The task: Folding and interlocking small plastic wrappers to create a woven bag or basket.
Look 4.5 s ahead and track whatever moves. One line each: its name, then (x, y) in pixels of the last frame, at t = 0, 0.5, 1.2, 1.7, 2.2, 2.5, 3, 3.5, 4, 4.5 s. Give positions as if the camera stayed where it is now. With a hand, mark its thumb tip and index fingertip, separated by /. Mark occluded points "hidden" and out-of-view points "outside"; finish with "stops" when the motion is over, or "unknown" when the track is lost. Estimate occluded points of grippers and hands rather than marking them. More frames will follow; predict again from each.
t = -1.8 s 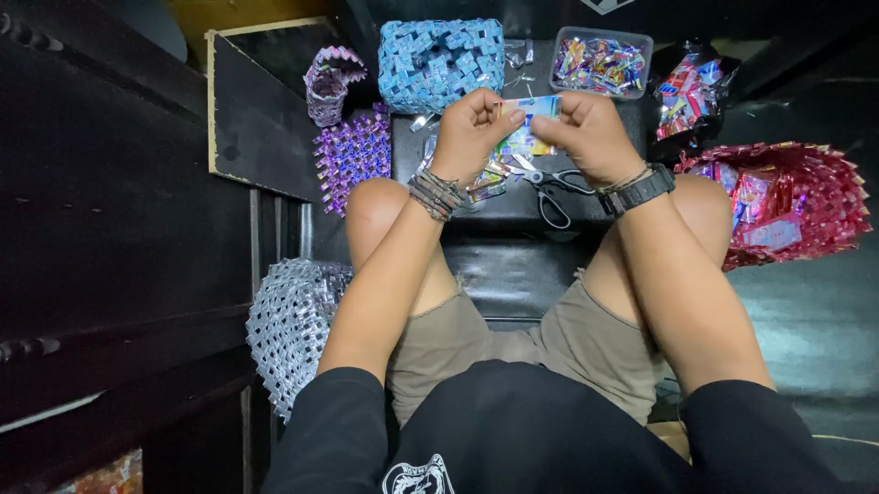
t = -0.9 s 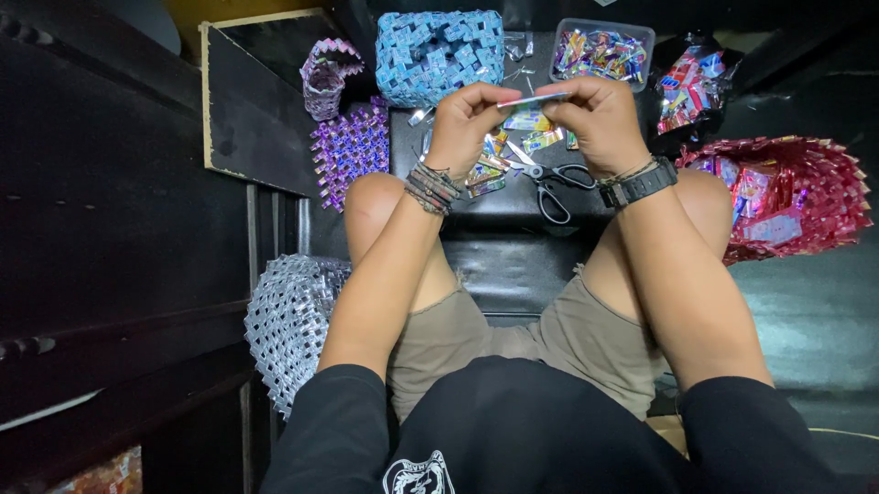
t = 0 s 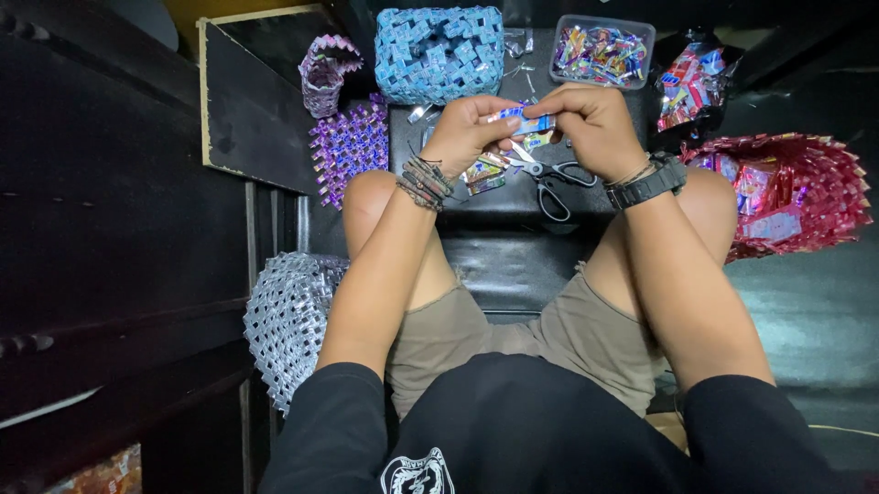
colorful plastic wrapper: (525, 122) (521, 109) (537, 117) (526, 111) (523, 115) (527, 110) (527, 111) (523, 104) (517, 100) (526, 92)
left hand: (514, 125)/(518, 113) (512, 120)/(515, 112) (530, 135)/(538, 118) (504, 109)/(515, 110) (521, 120)/(521, 112) (515, 116)/(518, 113) (510, 98)/(517, 111) (515, 101)/(517, 107) (526, 101)/(517, 103) (513, 91)/(519, 98)
right hand: (562, 120)/(531, 115) (530, 109)/(532, 114) (550, 101)/(554, 119) (531, 120)/(529, 98) (536, 110)/(536, 108) (530, 125)/(530, 102) (535, 104)/(543, 119) (546, 88)/(545, 115) (542, 86)/(535, 118) (524, 83)/(519, 78)

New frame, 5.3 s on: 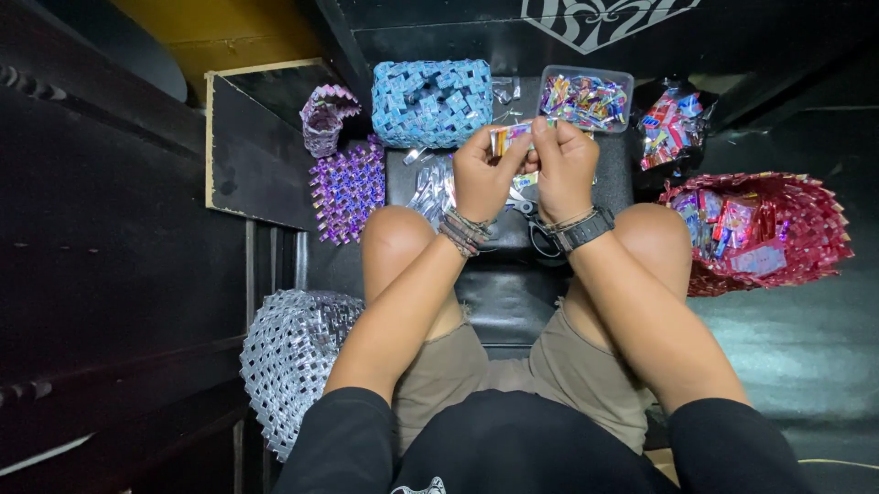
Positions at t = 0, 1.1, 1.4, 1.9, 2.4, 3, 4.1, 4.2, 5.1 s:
left hand: (527, 138)/(522, 140) (524, 139)/(517, 157) (500, 131)/(511, 173) (519, 151)/(515, 169) (503, 138)/(511, 172) (497, 135)/(512, 172) (506, 144)/(503, 174) (490, 138)/(500, 174) (484, 131)/(501, 143)
right hand: (543, 119)/(533, 141) (553, 117)/(545, 156) (553, 119)/(546, 167) (541, 124)/(542, 173) (514, 142)/(523, 153) (552, 126)/(534, 149) (522, 142)/(524, 153) (522, 141)/(523, 153) (536, 135)/(532, 143)

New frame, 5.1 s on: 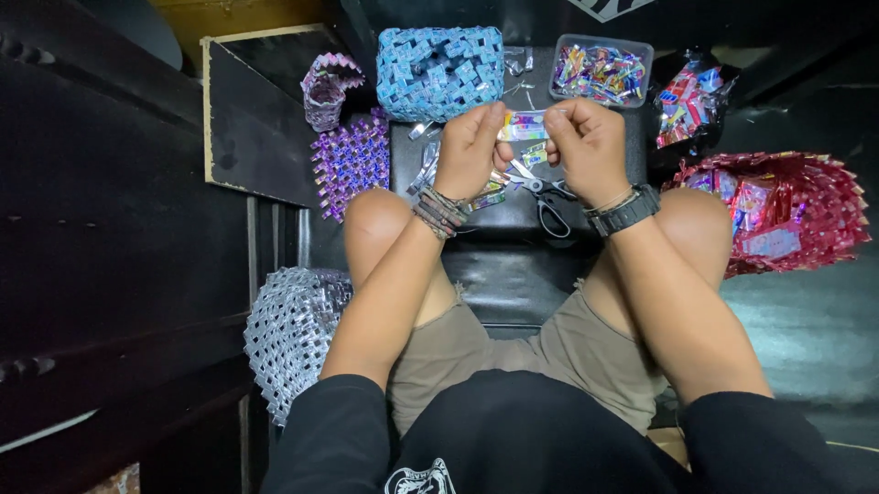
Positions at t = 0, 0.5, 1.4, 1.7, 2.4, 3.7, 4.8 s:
colorful plastic wrapper: (525, 126) (527, 124) (527, 130) (528, 131) (522, 130) (526, 158) (533, 119)
left hand: (498, 107)/(515, 120) (504, 114)/(512, 120) (520, 135)/(522, 140) (510, 129)/(520, 131) (521, 139)/(516, 133) (517, 152)/(519, 164) (515, 135)/(527, 116)
right hand: (551, 111)/(547, 121) (553, 112)/(544, 112) (540, 132)/(545, 134) (547, 128)/(551, 128) (548, 127)/(549, 126) (548, 155)/(543, 123) (541, 132)/(548, 111)

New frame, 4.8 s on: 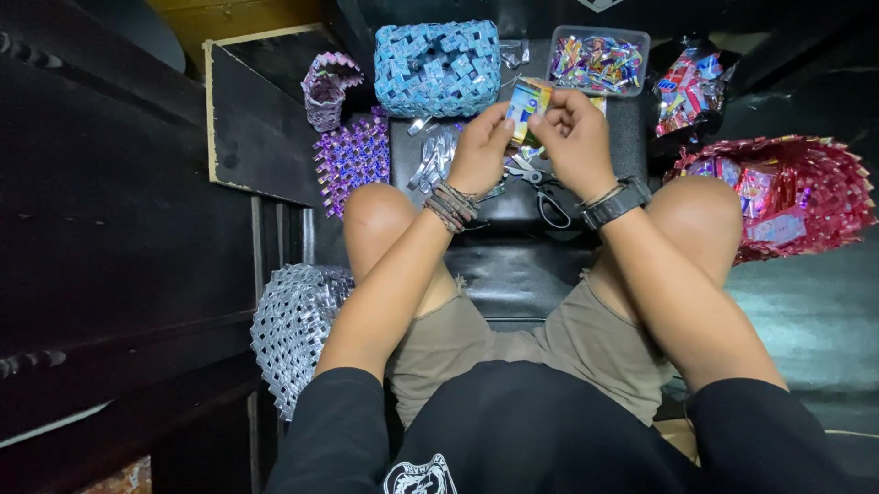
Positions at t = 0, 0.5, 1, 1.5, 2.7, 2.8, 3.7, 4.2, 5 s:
colorful plastic wrapper: (527, 110) (534, 127) (516, 128) (546, 113) (486, 104) (486, 102) (468, 89) (470, 91) (477, 92)
black-handled scissors: (543, 184) (543, 184) (543, 184) (543, 184) (539, 182) (539, 179) (567, 167) (552, 176) (546, 163)
left hand: (510, 127)/(522, 107) (508, 127)/(526, 115) (498, 107)/(515, 107) (526, 131)/(524, 123) (481, 110)/(480, 107) (483, 108)/(480, 103) (471, 101)/(449, 95) (467, 103)/(460, 95) (469, 105)/(468, 104)
right hand: (536, 123)/(542, 101) (549, 128)/(549, 92) (541, 137)/(539, 149) (570, 105)/(562, 100) (548, 208)/(557, 176) (550, 205)/(557, 175) (559, 192)/(567, 154) (546, 199)/(543, 160) (547, 194)/(544, 159)

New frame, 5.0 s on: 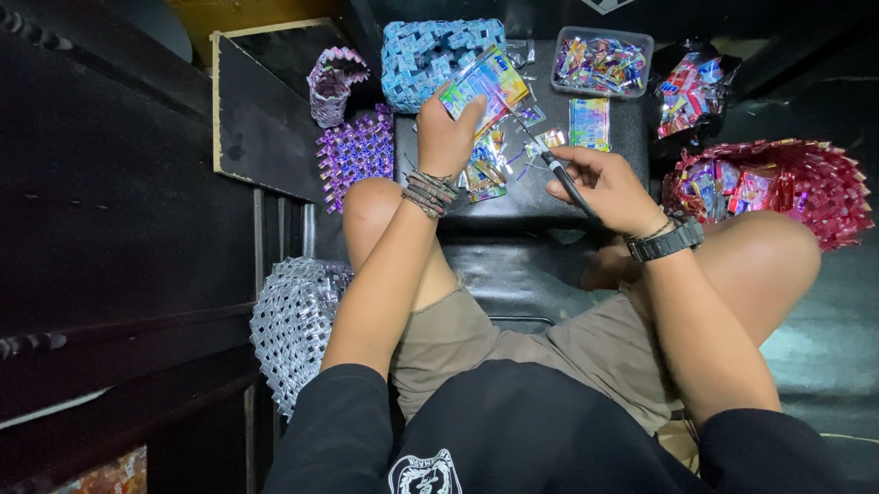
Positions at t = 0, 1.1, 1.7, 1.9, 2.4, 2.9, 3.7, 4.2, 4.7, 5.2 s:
colorful plastic wrapper: (485, 89) (491, 90) (495, 95) (498, 97) (497, 102) (499, 103) (506, 110) (511, 116) (516, 119) (530, 118)
left hand: (477, 102)/(476, 101) (484, 104)/(484, 105) (486, 107)/(488, 113) (489, 110)/(490, 114) (483, 96)/(480, 98) (488, 99)/(473, 94) (495, 106)/(489, 107) (500, 110)/(498, 111) (506, 114)/(499, 113) (519, 112)/(516, 113)

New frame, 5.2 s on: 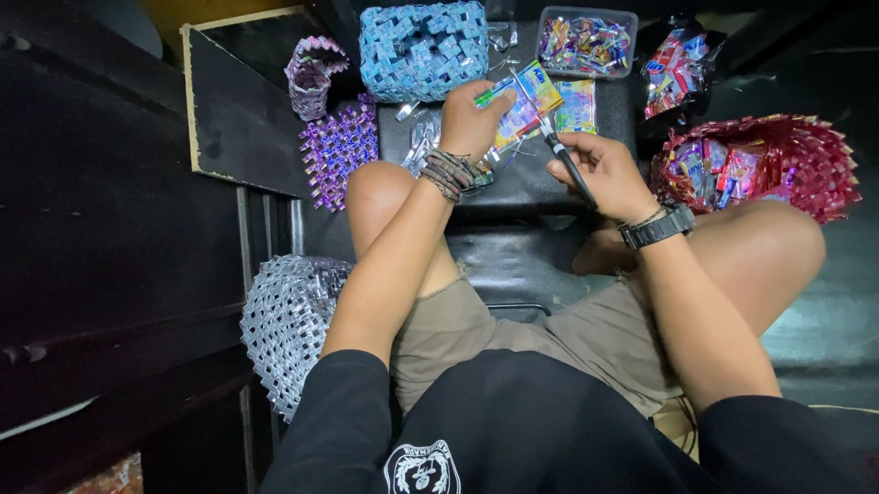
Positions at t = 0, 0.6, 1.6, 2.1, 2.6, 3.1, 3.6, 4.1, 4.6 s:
colorful plastic wrapper: (519, 103) (489, 74) (527, 126) (451, 59) (475, 59) (482, 60) stops
black-handled scissors: (555, 143) (621, 102) (563, 81) (546, 137) stops
left hand: (508, 97)/(505, 98) (481, 73)/(480, 60) (509, 123)/(506, 123) (431, 67)/(430, 80) (455, 67)/(451, 83) stops
right hand: (555, 170)/(557, 144) (606, 119)/(615, 99) (545, 106)/(559, 61) (541, 159)/(541, 127) (542, 171)/(541, 139) (540, 167)/(539, 137) stops

